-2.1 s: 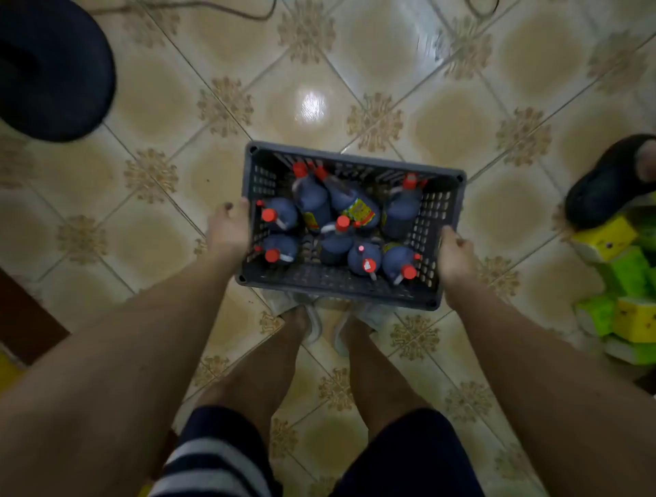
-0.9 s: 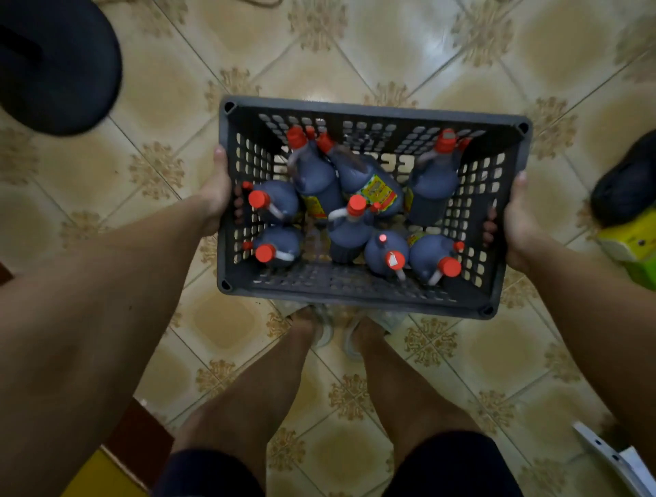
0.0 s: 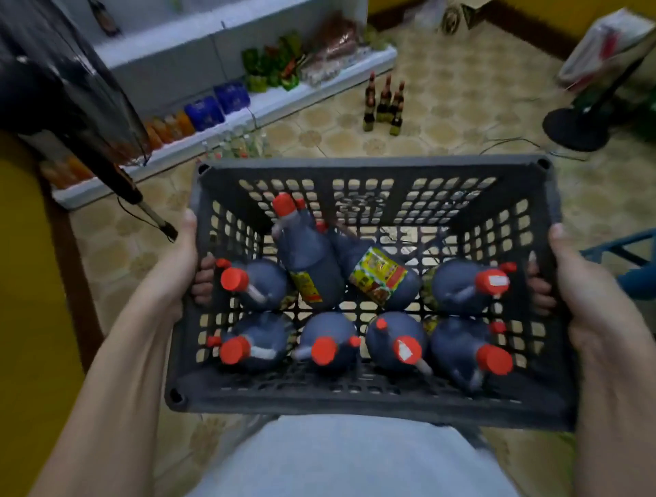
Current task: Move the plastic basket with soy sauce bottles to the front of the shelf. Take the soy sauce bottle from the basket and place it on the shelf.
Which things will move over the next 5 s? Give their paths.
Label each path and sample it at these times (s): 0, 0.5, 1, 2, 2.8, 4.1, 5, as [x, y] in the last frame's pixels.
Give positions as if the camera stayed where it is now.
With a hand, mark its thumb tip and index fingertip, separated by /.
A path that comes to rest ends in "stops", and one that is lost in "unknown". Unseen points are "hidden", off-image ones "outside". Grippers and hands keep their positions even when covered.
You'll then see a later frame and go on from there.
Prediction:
dark gray plastic basket: [373, 290] [383, 170] [353, 92] outside outside [306, 102] [307, 106]
red-capped soy sauce bottle: [328, 342] [359, 199] [321, 104] outside outside [305, 105] [308, 110]
red-capped soy sauce bottle with white sticker: [397, 342] [417, 178] [362, 90] outside outside [318, 92] [317, 97]
red-capped soy sauce bottle with white sticker: [463, 286] [456, 157] [416, 93] outside outside [330, 96] [329, 100]
red-capped soy sauce bottle: [466, 350] [469, 203] [420, 129] [427, 6] outside [337, 104] [335, 106]
red-capped soy sauce bottle: [255, 342] [306, 204] [276, 96] outside outside [290, 110] [293, 117]
red-capped soy sauce bottle: [257, 284] [301, 142] [272, 43] outside outside [286, 90] [289, 98]
left hand: [190, 205]/[203, 261] [220, 114]/[241, 165] [226, 25]/[239, 66] outside outside [264, 91]/[273, 103] [266, 98]/[270, 115]
right hand: [550, 209]/[528, 261] [523, 70]/[509, 118] [461, 8]/[450, 50] outside outside [334, 68]/[333, 78] [331, 72]/[333, 82]

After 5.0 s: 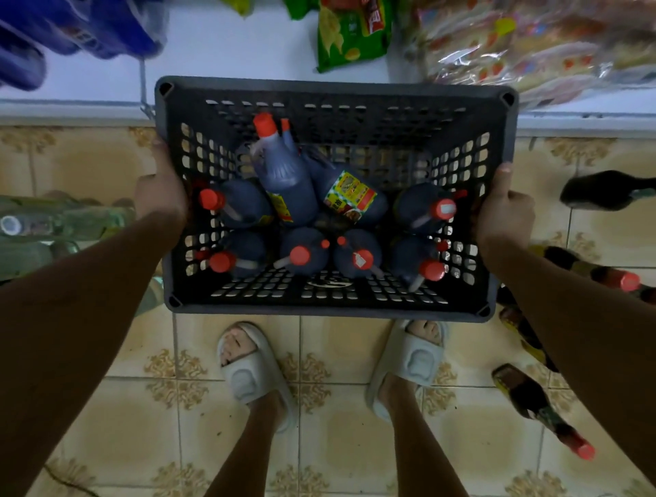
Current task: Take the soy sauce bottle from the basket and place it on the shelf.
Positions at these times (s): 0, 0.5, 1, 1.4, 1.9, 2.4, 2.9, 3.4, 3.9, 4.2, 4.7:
red-capped soy sauce bottle with white sticker: [358, 253] [359, 260] [358, 255] [370, 263] hidden hidden hidden hidden hidden hidden hidden
left hand: [152, 137]/[174, 181] [241, 213]/[244, 201] [300, 265]/[283, 254] [316, 271]/[295, 282] unknown
right hand: [511, 162]/[475, 204] [478, 192]/[481, 180] [367, 267]/[373, 261] [371, 265]/[363, 278] unknown

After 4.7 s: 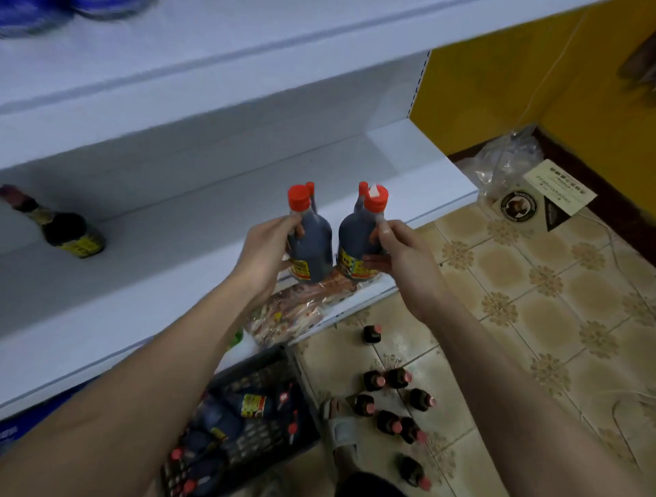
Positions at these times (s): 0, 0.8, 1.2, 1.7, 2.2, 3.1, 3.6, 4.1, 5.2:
red-capped soy sauce bottle: [308, 239] [362, 181] [383, 153] [408, 131] [411, 123] [384, 173] stops
red-capped soy sauce bottle with white sticker: [362, 237] [399, 187] [418, 165] [438, 152] [444, 147] [407, 195] stops
red-capped soy sauce bottle with white sticker: [285, 400] [285, 400] [285, 400] [285, 400] [285, 400] [285, 400] [285, 400] [285, 400] [264, 391]
left hand: [301, 217]/[298, 235] [359, 154]/[364, 165] [381, 128]/[388, 135] [409, 101]/[414, 110] [415, 95]/[408, 102] [325, 260]/[339, 265] [260, 396]/[268, 398] [271, 413]/[270, 407] [269, 392]/[272, 398]
right hand: [382, 221]/[368, 236] [411, 163]/[401, 176] [423, 144]/[413, 154] [444, 129]/[436, 138] [447, 123]/[438, 129] [357, 264]/[354, 258] [280, 391]/[280, 394] [284, 429]/[287, 426] [279, 434]/[273, 431]

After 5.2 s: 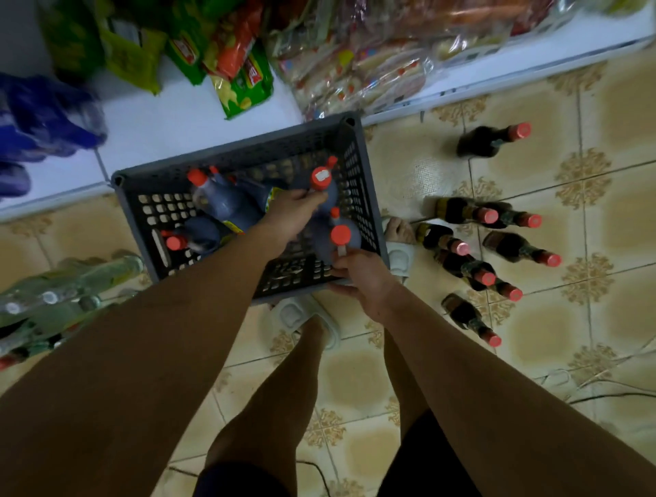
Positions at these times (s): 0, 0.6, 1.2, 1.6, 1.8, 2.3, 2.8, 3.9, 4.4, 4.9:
red-capped soy sauce bottle with white sticker: [316, 190] [313, 149] hidden hidden hidden hidden hidden hidden hidden hidden
red-capped soy sauce bottle: [336, 238] [407, 198] hidden hidden hidden hidden hidden hidden hidden hidden
left hand: [325, 193]/[325, 203] [306, 139]/[297, 178] unknown
right hand: [334, 259]/[327, 254] [432, 194]/[397, 203] unknown

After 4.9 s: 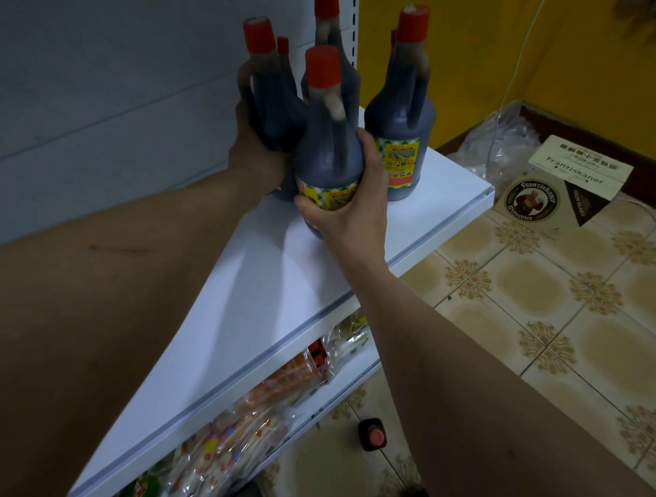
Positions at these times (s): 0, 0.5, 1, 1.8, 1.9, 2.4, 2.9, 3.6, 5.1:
red-capped soy sauce bottle with white sticker: [275, 115] [288, 126] stops
red-capped soy sauce bottle: [328, 149] [331, 167] stops
left hand: [304, 124]/[265, 108] [273, 214]/[217, 179] [142, 470]/[131, 398] outside outside outside outside outside outside
right hand: [296, 196]/[360, 136] [313, 248]/[377, 201] [204, 470]/[230, 400] outside outside outside outside outside outside

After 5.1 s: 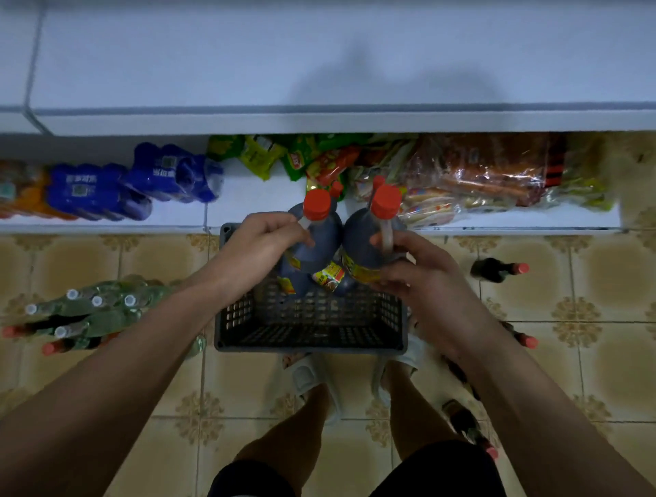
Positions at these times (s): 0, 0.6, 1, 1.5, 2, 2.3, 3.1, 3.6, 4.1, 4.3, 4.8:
red-capped soy sauce bottle: [311, 234] outside outside outside outside outside outside outside outside outside outside
red-capped soy sauce bottle: [373, 238] outside outside outside outside outside outside outside outside outside outside
left hand: [307, 232]/[312, 249] outside outside outside outside outside outside outside outside outside outside
right hand: [375, 272]/[365, 246] outside outside outside outside outside outside outside outside outside outside

